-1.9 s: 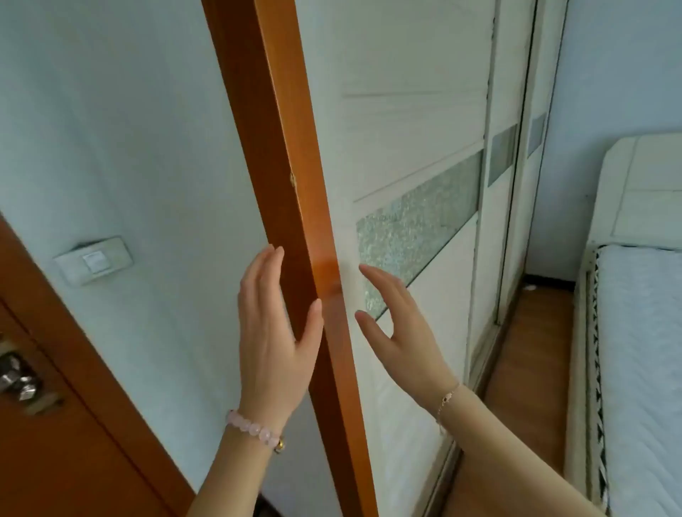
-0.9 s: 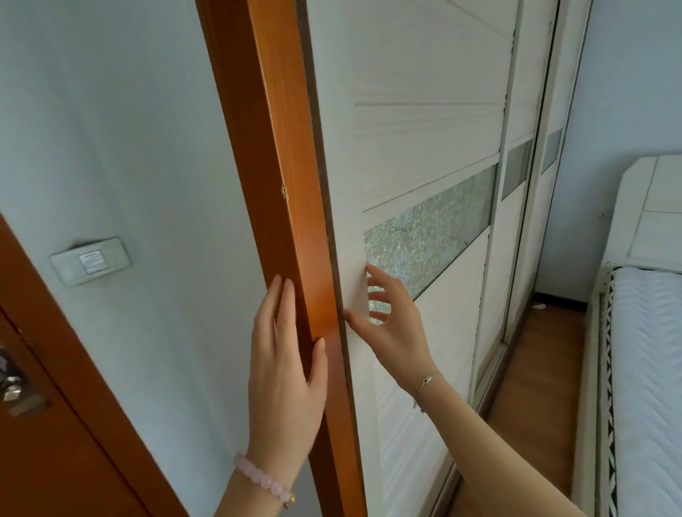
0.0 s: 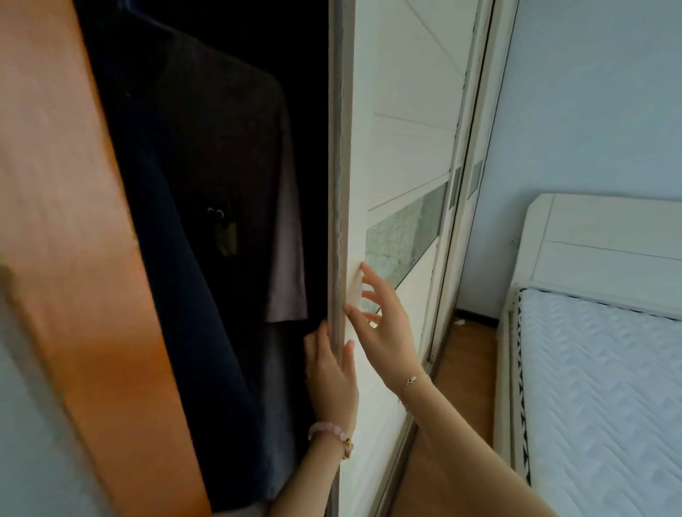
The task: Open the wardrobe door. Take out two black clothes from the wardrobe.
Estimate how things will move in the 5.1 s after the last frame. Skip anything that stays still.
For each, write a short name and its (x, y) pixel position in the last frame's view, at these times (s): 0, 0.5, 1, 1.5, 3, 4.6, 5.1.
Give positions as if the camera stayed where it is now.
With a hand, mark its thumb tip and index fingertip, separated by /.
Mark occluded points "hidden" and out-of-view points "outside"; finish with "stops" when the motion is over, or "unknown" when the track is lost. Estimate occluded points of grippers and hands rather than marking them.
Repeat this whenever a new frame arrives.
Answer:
white sliding wardrobe door: (403, 240) (431, 211) (448, 197) (450, 192) hidden hidden hidden
black trousers on purple hanger: hidden hidden hidden hidden (281, 205) (242, 203) (258, 189)
black Li-Ning T-shirt on blue hanger: hidden hidden (268, 221) (268, 221) (261, 218) (257, 202) (260, 197)
left hand: (351, 338)/(328, 317) (397, 284)/(374, 276) (426, 248)/(404, 250) (432, 244)/(419, 240) (260, 56)/(230, 25) (210, 68)/(184, 58) unknown
right hand: (346, 305)/(359, 263) (389, 262)/(396, 229) (413, 234)/(423, 208) (427, 223)/(434, 200) (289, 54)/(283, 58) (290, 83)/(275, 74) (289, 81)/(272, 73)

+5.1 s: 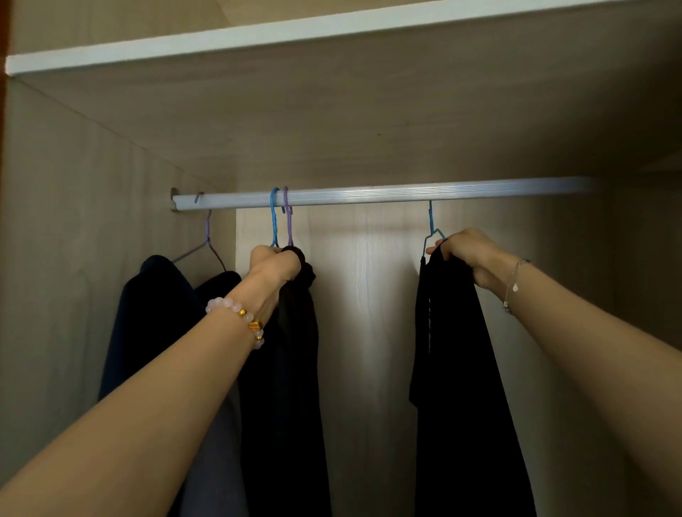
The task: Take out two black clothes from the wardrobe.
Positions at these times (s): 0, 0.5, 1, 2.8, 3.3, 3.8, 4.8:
black trousers on purple hanger: (303, 406) (299, 396) outside hidden hidden hidden hidden
black Li-Ning T-shirt on blue hanger: (467, 394) (461, 407) outside hidden hidden hidden hidden
right hand: (452, 258)/(437, 251) (453, 269)/(435, 262) (482, 406)/(453, 379) unknown

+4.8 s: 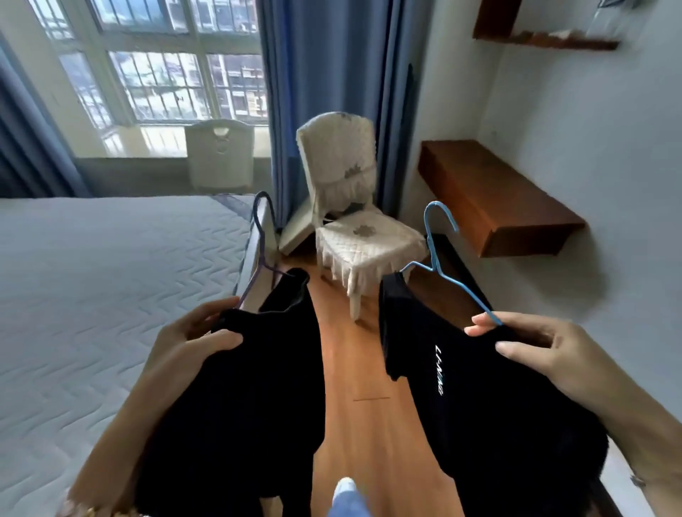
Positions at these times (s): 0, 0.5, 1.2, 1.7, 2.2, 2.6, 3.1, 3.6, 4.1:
black trousers on purple hanger: (240, 421) (233, 238) (253, 149) (200, 176) (177, 207) (173, 222) (150, 234) (133, 267) (137, 274)
black Li-Ning T-shirt on blue hanger: (501, 421) (352, 213) (304, 137) (250, 146) (201, 172) (192, 183) (173, 202) (157, 226) (157, 224)
left hand: (248, 340)/(252, 298) (227, 210)/(226, 185) (234, 142)/(227, 130) (157, 180)/(162, 156) (122, 213)/(122, 197) (103, 224)/(114, 220) (83, 230)/(83, 236) (38, 258)/(22, 263) (110, 272)/(102, 276)
right hand: (493, 344)/(467, 323) (351, 164)/(341, 171) (298, 98)/(285, 109) (230, 128)/(224, 125) (171, 148)/(172, 147) (150, 156)/(150, 160) (129, 178)/(129, 181) (104, 211)/(90, 205) (148, 225)/(142, 226)

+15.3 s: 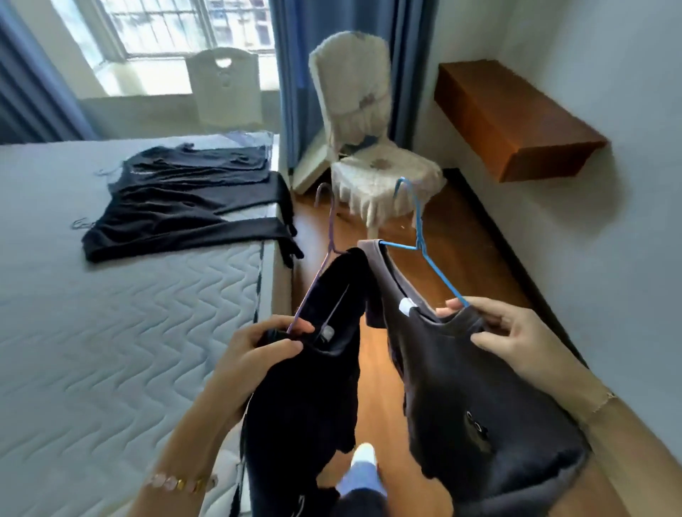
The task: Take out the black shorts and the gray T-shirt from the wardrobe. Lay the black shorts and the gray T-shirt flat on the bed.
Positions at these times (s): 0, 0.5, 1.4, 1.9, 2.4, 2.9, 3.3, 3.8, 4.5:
black shorts on purple hanger: (304, 405) (227, 333) (137, 351) (95, 396) (126, 417) (126, 417) (126, 417) (126, 417) (129, 410)
gray cat-print T-shirt on blue hanger: (480, 410) (353, 281) (196, 258) (164, 283) (197, 288) stops
left hand: (305, 346)/(312, 328) (201, 297)/(200, 285) outside outside (17, 450)/(13, 452) (214, 401)/(202, 399) (206, 360)/(203, 347) (182, 459)/(181, 455) outside
right hand: (466, 334)/(440, 307) (307, 211)/(286, 207) (86, 207)/(85, 211) (47, 251)/(50, 253) (117, 288)/(112, 292) (203, 298)/(195, 302) (231, 272)/(228, 278) (207, 348)/(204, 354) (184, 442)/(192, 440)

